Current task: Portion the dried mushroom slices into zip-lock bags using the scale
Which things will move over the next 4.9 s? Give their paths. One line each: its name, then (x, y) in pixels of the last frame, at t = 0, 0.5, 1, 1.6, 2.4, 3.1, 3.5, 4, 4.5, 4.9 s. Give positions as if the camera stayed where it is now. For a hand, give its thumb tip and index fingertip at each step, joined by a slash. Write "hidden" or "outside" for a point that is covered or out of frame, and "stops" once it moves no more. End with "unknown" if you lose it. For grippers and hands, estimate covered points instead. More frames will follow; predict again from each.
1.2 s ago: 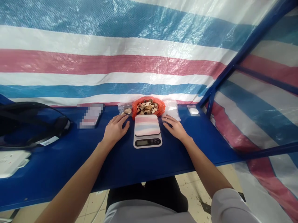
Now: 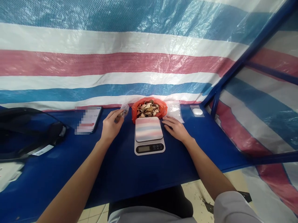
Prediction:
clear zip-lock bag with mushroom slices: (123, 112) (138, 117) (141, 124) (140, 122) (136, 121) stops
left hand: (123, 116)/(124, 110) (132, 119)/(131, 114) (133, 122)/(133, 120) (136, 119)/(136, 117) (143, 108)/(141, 116) (144, 110)/(142, 115) (143, 112)/(141, 116) (142, 113)/(141, 116) (143, 113)/(142, 117) (143, 114)/(141, 118)
right hand: (165, 125)/(160, 122) (154, 118)/(150, 114) (152, 119)/(151, 116) (146, 116)/(146, 114) (142, 109)/(141, 106) (142, 112)/(140, 110) (143, 113)/(140, 110) (142, 113)/(140, 108) (143, 115)/(143, 116) (143, 114)/(142, 117)

